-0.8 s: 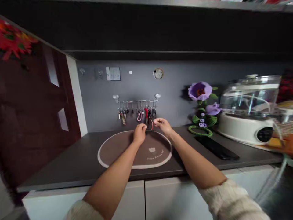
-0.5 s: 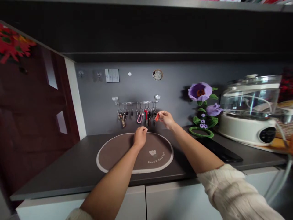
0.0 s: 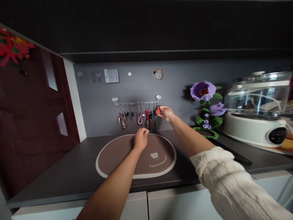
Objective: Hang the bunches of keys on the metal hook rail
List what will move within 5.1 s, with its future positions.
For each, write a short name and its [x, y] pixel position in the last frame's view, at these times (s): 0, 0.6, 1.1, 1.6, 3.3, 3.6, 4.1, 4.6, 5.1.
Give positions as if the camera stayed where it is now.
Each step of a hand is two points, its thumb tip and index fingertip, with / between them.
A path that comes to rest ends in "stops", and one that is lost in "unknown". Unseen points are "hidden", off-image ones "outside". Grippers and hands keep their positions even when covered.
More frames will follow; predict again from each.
key bunch with brown strap: [124, 121] [124, 121] [124, 121] [124, 121] hidden [130, 117] [128, 107] [116, 144] [115, 143]
bunch of silver keys: [119, 117] [119, 117] [119, 117] [119, 117] hidden [123, 114] [121, 103] [120, 121] [120, 140]
small black-headed key bunch: [127, 115] [127, 115] [127, 115] [127, 115] hidden [127, 113] [125, 103] hidden hidden
key with black fob: [133, 114] [133, 114] [133, 114] [133, 114] [133, 114] [132, 113] [129, 102] [126, 140] [125, 146]
keys with red strap: [147, 116] [147, 116] [147, 116] [147, 116] [145, 113] [146, 114] [150, 105] [149, 122] [148, 143]
bunch of black car keys: [151, 116] [151, 116] [151, 116] [151, 116] [149, 112] [151, 111] [152, 101] [152, 120] [151, 145]
key with orange-red tag: [158, 112] [160, 113] [159, 116] [158, 114] [155, 111] [156, 111] [154, 119] [151, 129] [147, 140]
left hand: [147, 131]/[149, 133] [147, 131]/[148, 133] [146, 131]/[148, 132] [147, 130]/[142, 125] unknown
right hand: [160, 107]/[160, 108] [160, 110]/[159, 109] [159, 113]/[159, 113] [156, 126]/[157, 122] [144, 112]/[157, 108] [147, 111]/[156, 108] [151, 99]/[155, 98] unknown

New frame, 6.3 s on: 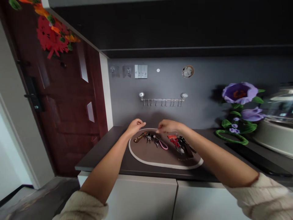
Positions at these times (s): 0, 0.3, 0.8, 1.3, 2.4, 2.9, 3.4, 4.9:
key bunch with brown strap: [139, 137] [139, 137] [139, 137] [139, 137] [139, 137] [145, 131] [146, 129] [143, 114]
left hand: [146, 123]/[143, 126] [138, 115]/[135, 125] [136, 116]/[135, 128] [144, 125]/[142, 126] [145, 128]/[144, 129] [145, 125]/[146, 127] [145, 124]/[146, 128] [137, 119]/[139, 119]
right hand: [157, 133]/[160, 131] [162, 112]/[163, 122] [169, 117]/[168, 129] [150, 122]/[150, 124] [148, 129]/[147, 130] [149, 126]/[148, 127] [150, 122]/[149, 123] [147, 106]/[146, 106]

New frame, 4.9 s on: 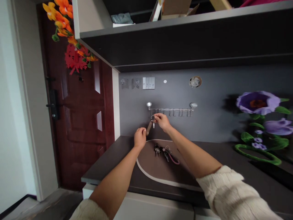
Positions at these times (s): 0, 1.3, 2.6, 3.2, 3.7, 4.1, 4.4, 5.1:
bunch of silver keys: [157, 151] [157, 151] [157, 151] [156, 149] [156, 145] [155, 142] [156, 141] [159, 137]
left hand: [145, 130]/[146, 130] [142, 129]/[144, 127] [155, 147]/[154, 148] [154, 144]/[154, 144] [154, 139]/[153, 140] [155, 137]/[153, 137] stops
right hand: [155, 116]/[153, 116] [154, 117]/[152, 116] [159, 145]/[158, 147] [159, 146]/[157, 147] [157, 143]/[156, 143] [156, 139]/[156, 140] [157, 137]/[156, 138] [160, 133]/[161, 134]

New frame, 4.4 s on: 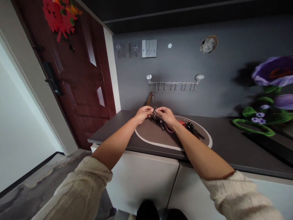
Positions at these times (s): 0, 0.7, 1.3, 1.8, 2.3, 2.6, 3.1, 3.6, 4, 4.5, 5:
bunch of silver keys: [154, 113] [158, 109] [157, 95] [156, 95] stops
small black-headed key bunch: [157, 121] [157, 121] [157, 121] [157, 121] [157, 121] [157, 121] [157, 121] [157, 121] [157, 121] [155, 118] [156, 114]
left hand: [155, 109]/[153, 110] [154, 109]/[154, 109] [152, 110]/[153, 112] [152, 110]/[153, 111] [151, 110]/[152, 111] [150, 110]/[152, 111] [149, 111]/[150, 111] [154, 116]/[154, 116] [154, 117]/[154, 118] [154, 113]/[155, 114] [154, 110]/[155, 110]
right hand: [156, 110]/[155, 111] [160, 106]/[160, 108] [160, 91]/[159, 91] [158, 90]/[157, 91] [157, 90]/[156, 92] [158, 92]/[157, 93] [158, 103]/[158, 103] [158, 117]/[157, 118] [158, 118]/[157, 120] [158, 118]/[156, 119] [157, 112]/[156, 113]

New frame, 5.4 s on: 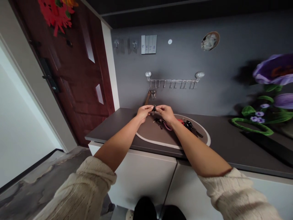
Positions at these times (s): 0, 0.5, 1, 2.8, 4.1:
small black-headed key bunch: [154, 110] [155, 110] [157, 107] [159, 94] [159, 93]
left hand: [154, 107]/[154, 106] [155, 107]/[155, 106] [156, 107]/[156, 107] [154, 110]/[155, 111] [158, 117]/[159, 119]
right hand: [156, 108]/[155, 108] [157, 106]/[156, 107] [160, 104]/[159, 105] [162, 91]/[161, 92] [162, 118]/[159, 117]

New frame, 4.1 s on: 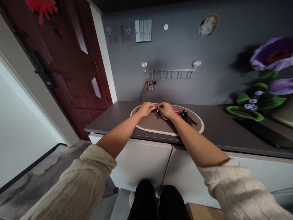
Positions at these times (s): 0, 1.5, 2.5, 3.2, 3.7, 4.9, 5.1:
key with black fob: [155, 111] [155, 105] [157, 101] [162, 86] [162, 80] [161, 85] [161, 83]
left hand: [155, 108]/[157, 109] [154, 101]/[155, 102] [155, 99]/[156, 99] [155, 101]/[156, 103] [156, 102]/[158, 104] [155, 103]/[157, 104] [155, 104]/[156, 104]
right hand: [159, 109]/[157, 108] [157, 103]/[156, 105] [159, 98]/[158, 100] [164, 84]/[163, 85] [164, 79]/[163, 77] [163, 85]/[164, 84] [164, 88]/[164, 87]

